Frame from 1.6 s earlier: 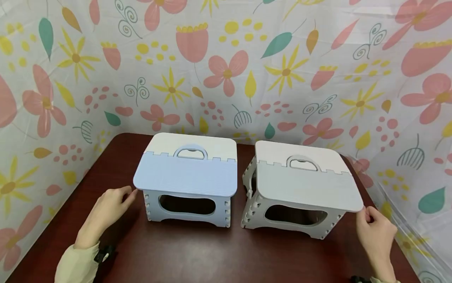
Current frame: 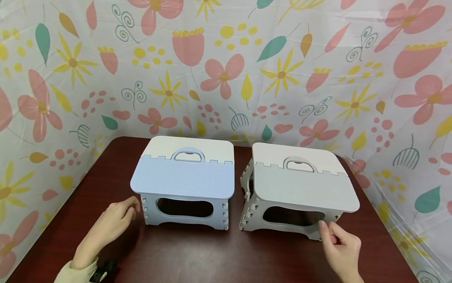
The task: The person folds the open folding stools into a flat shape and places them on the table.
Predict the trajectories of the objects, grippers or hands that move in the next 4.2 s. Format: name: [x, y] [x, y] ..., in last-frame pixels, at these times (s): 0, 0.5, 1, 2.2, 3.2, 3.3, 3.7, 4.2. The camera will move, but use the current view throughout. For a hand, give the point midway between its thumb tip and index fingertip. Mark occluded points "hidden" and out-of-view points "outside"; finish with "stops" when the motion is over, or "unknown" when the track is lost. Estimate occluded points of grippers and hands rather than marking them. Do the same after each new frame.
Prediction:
left hand: [143, 208] [145, 212] [146, 212] [147, 198] [160, 200] [161, 201] [162, 201] [164, 204]
right hand: [337, 233] [310, 235] [288, 235] [259, 238] [248, 229] [247, 228] [240, 227] [238, 226]

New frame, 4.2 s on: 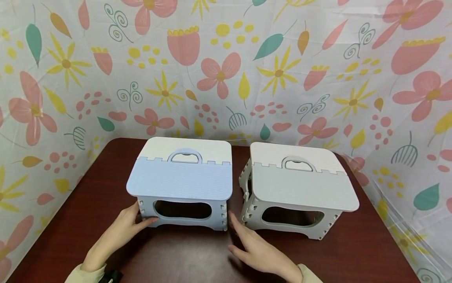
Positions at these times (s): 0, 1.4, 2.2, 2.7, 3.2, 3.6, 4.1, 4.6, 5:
right hand: [237, 227] [221, 211] [219, 213] [219, 215] stops

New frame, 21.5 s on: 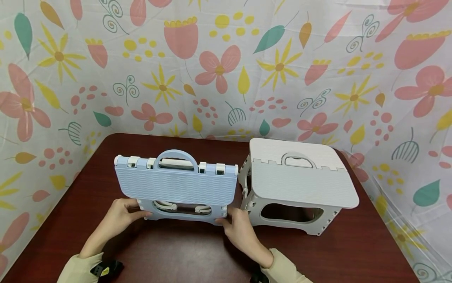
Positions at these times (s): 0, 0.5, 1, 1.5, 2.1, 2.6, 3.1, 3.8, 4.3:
left hand: [159, 212] [159, 212] [159, 211] [159, 211] [158, 210] [158, 201] [161, 204] stops
right hand: [223, 217] [224, 217] [223, 219] [223, 217] [230, 217] [226, 211] [225, 205] stops

